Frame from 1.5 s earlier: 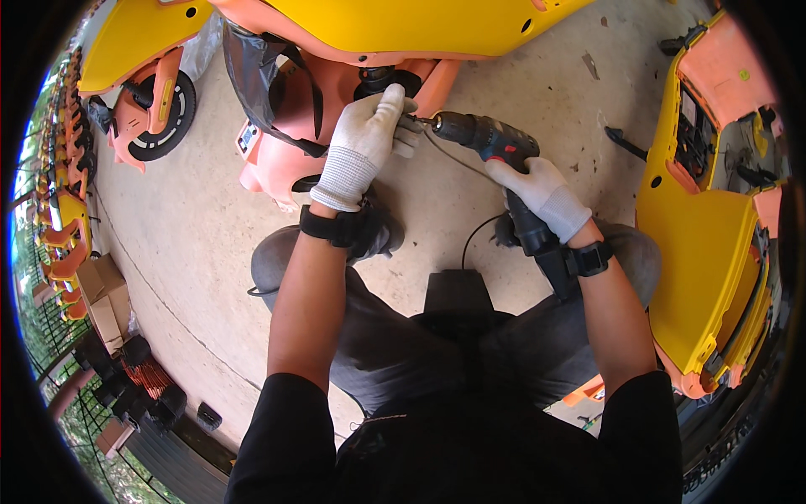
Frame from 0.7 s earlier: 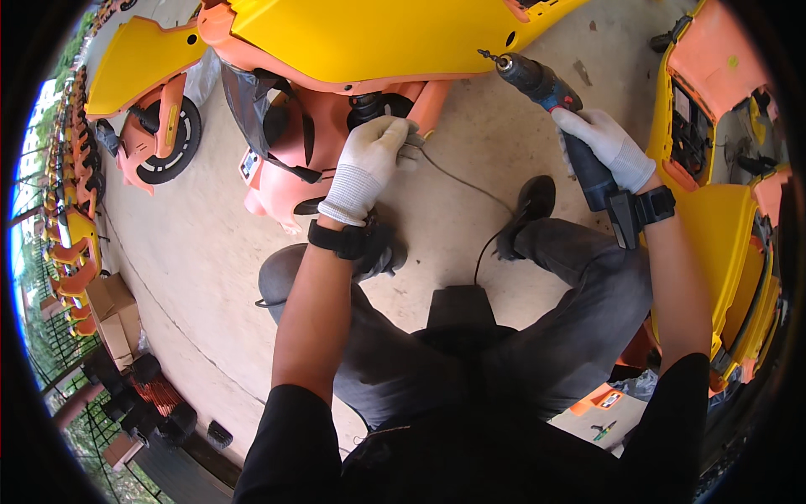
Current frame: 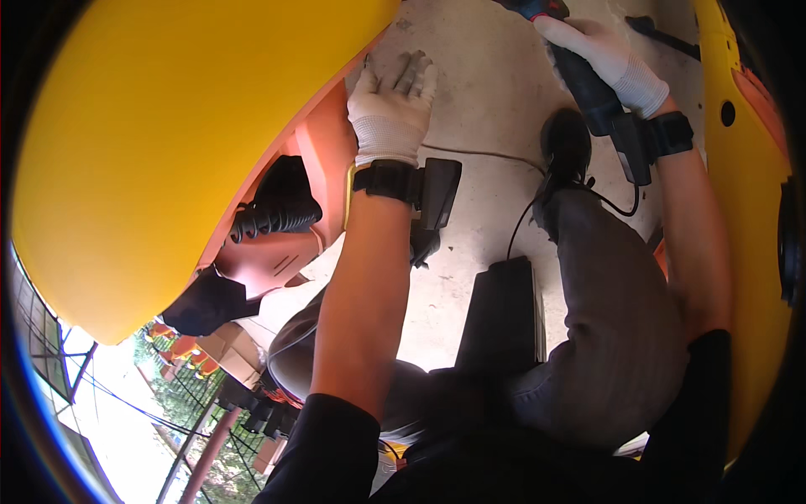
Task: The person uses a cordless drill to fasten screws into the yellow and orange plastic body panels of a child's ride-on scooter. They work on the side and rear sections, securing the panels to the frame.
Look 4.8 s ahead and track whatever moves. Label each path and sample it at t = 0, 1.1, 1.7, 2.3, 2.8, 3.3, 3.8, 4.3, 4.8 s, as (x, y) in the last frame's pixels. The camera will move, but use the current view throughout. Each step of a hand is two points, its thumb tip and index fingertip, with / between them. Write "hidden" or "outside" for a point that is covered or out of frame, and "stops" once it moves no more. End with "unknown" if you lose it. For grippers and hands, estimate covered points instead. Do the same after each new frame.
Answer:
cordless drill: (554, 25) (467, 69) (454, 69) (454, 67) (453, 66) (454, 68) (450, 67) stops
left hand: (366, 70)/(401, 54) (346, 49)/(371, 43) (333, 69)/(360, 52) (333, 64)/(365, 47) (331, 64)/(366, 47) (328, 66)/(365, 49) (333, 65)/(362, 45) (352, 78)/(376, 69) (376, 129)/(396, 126)
right hand: (539, 30)/(548, 52) (467, 81)/(490, 98) (454, 85)/(475, 97) (451, 78)/(476, 100) (450, 78)/(475, 99) (452, 78)/(475, 99) (448, 78)/(472, 99) (449, 84)/(470, 108) (446, 84)/(465, 102)

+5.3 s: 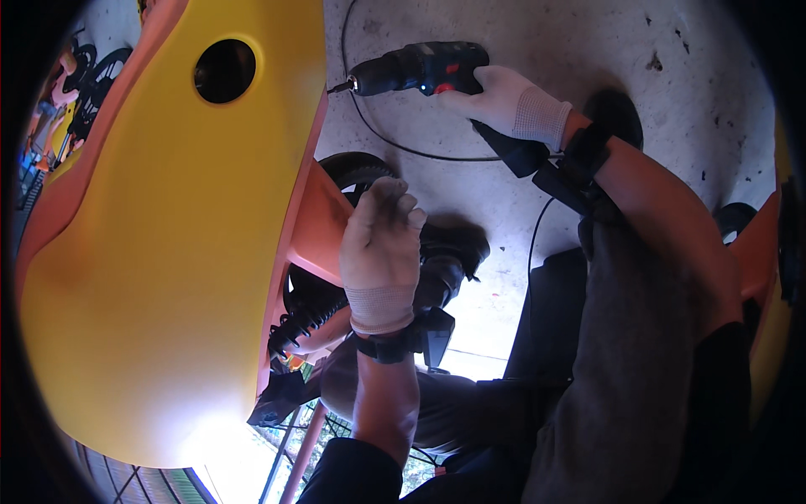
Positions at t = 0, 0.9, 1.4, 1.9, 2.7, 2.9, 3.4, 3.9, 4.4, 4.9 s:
cordless drill: (438, 69) (491, 100) (491, 125) (487, 133) (486, 137) (487, 136) stops
left hand: (363, 201)/(386, 182) (525, 183)/(525, 175) (513, 201)/(517, 195) (502, 200)/(505, 195) (487, 209)/(495, 208) (487, 209)/(495, 208) (483, 196)/(499, 198) (495, 196)/(511, 192) (494, 245)/(497, 246) (497, 258)/(495, 263)
right hand: (437, 102)/(476, 102) (484, 138)/(514, 128) outside outside (675, 29)/(677, 28) (664, 25)/(665, 23) (581, 57)/(581, 52) (602, 78)/(599, 75) (669, 111)/(672, 108) (702, 162)/(710, 165)

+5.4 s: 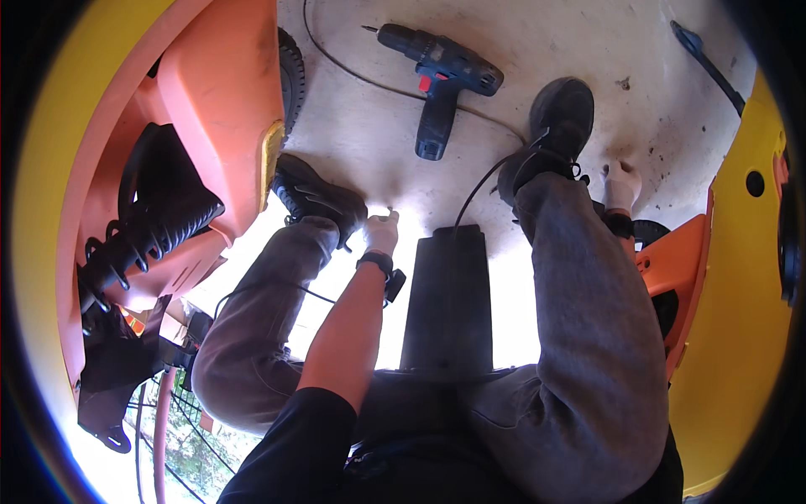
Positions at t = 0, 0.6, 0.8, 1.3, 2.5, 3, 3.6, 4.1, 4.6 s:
handful of small black screws: hidden hidden hidden hidden (192, 386) (196, 364) (217, 366) (211, 374) (208, 334)
left hand: (396, 213)/(388, 222) (401, 189)/(404, 196) (409, 160)/(412, 171) (346, 228)/(371, 185) (92, 338)/(152, 370) (204, 392)/(189, 346) (177, 375)/(190, 344) (152, 366)/(180, 351) (158, 332)/(179, 291)
right hand: (613, 159)/(613, 158) (622, 122)/(616, 123) (694, 27)/(677, 23) unknown

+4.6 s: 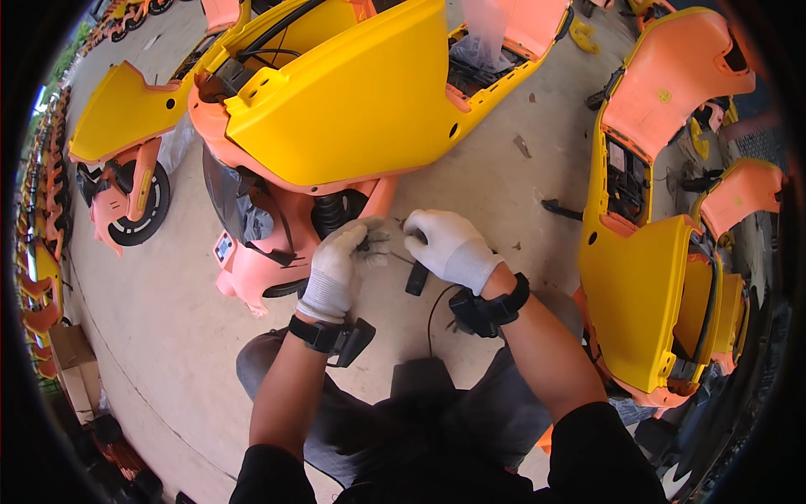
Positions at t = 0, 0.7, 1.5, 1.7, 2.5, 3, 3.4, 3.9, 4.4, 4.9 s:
cordless drill: (418, 275) (418, 275) (418, 275) (401, 229) (351, 200) hidden hidden hidden hidden hidden
left hand: (360, 225)/(380, 220) (368, 225)/(387, 225) (349, 218)/(364, 227) (381, 231)/(392, 245) (327, 289)/(335, 290) (204, 427)/(220, 445) (159, 383)/(169, 394) (101, 325)/(112, 327) (82, 120)/(85, 151) unknown
right hand: (412, 238)/(415, 232) (416, 238)/(420, 231) (435, 267)/(442, 274) (426, 275)/(434, 280) (463, 246)/(472, 259) (668, 219)/(666, 204) unknown

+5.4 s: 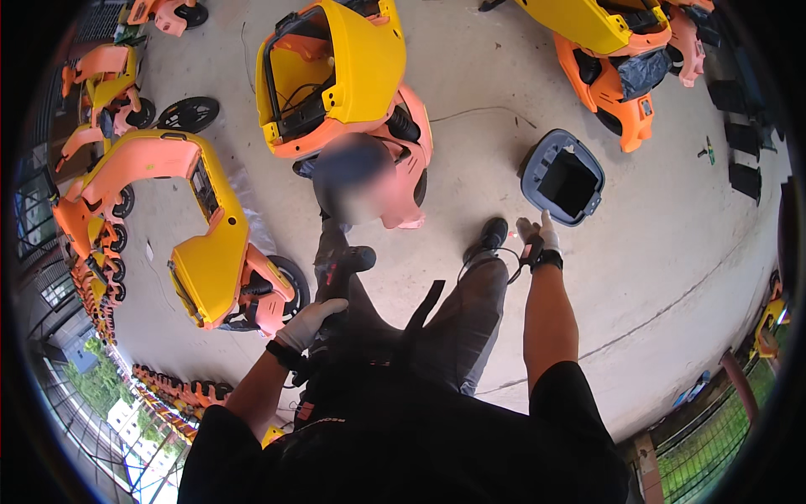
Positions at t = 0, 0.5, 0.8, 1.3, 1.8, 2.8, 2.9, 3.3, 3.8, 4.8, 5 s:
cordless drill: (341, 267) (322, 277) (324, 278) (328, 269) (314, 271) (299, 243) (288, 229) (265, 202) (265, 207) (261, 229) (277, 244)
black plastic storage bin: (562, 176) (558, 178) (543, 190) (493, 209) (395, 267) (371, 263) (379, 261) (377, 254) (381, 255) (347, 253) (345, 255)
left hand: (341, 301)/(346, 312) (320, 307)/(322, 315) (320, 304)/(319, 310) (327, 297)/(333, 309) (310, 289)/(319, 299) (291, 265)/(301, 276) (277, 255)/(289, 265) (256, 231)/(268, 234) (256, 227)/(268, 235) (245, 240)/(259, 248) (251, 249)/(263, 258)
right hand: (545, 209)/(533, 218) (543, 214)/(550, 199) (520, 216)/(537, 201) (476, 237)/(493, 227) (400, 287)/(417, 283) (395, 261)/(397, 252) (409, 256)/(413, 243) (424, 251)/(428, 242) (417, 258)/(425, 253) (362, 286)/(367, 281) (331, 286)/(336, 280)

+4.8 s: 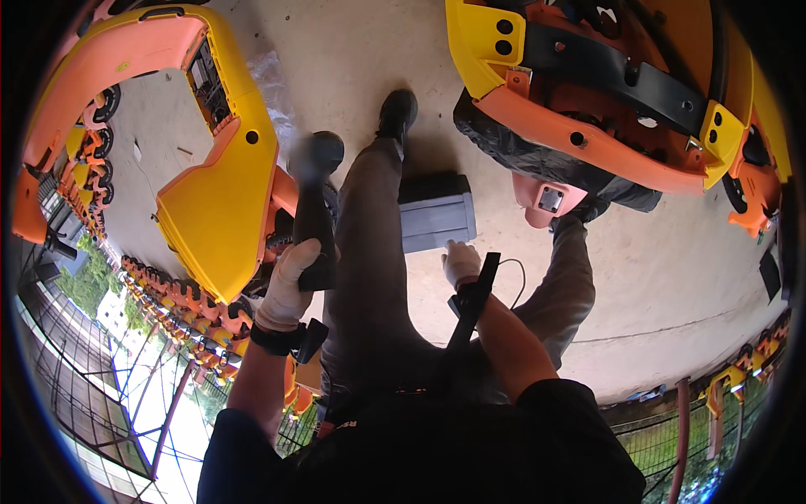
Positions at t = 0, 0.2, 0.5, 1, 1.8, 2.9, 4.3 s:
cordless drill: (315, 174) (332, 183) (345, 169) (293, 168) (331, 78) (336, 57) (542, 251)
black plastic storage bin: (435, 212) (426, 209) (445, 221) (439, 211) (458, 219) (492, 200) hidden
left hand: (308, 240)/(331, 245) (317, 251)/(337, 258) (310, 227)/(333, 244) (276, 221)/(314, 249) (304, 122)/(342, 141) (311, 89)/(361, 111) (487, 321)/(499, 287)
right hand: (442, 255)/(448, 248) (395, 243)/(402, 235) (374, 231)/(377, 233) (403, 249)/(405, 243) (485, 231)/(479, 215) (635, 252)/(633, 244) (478, 328)/(484, 233)

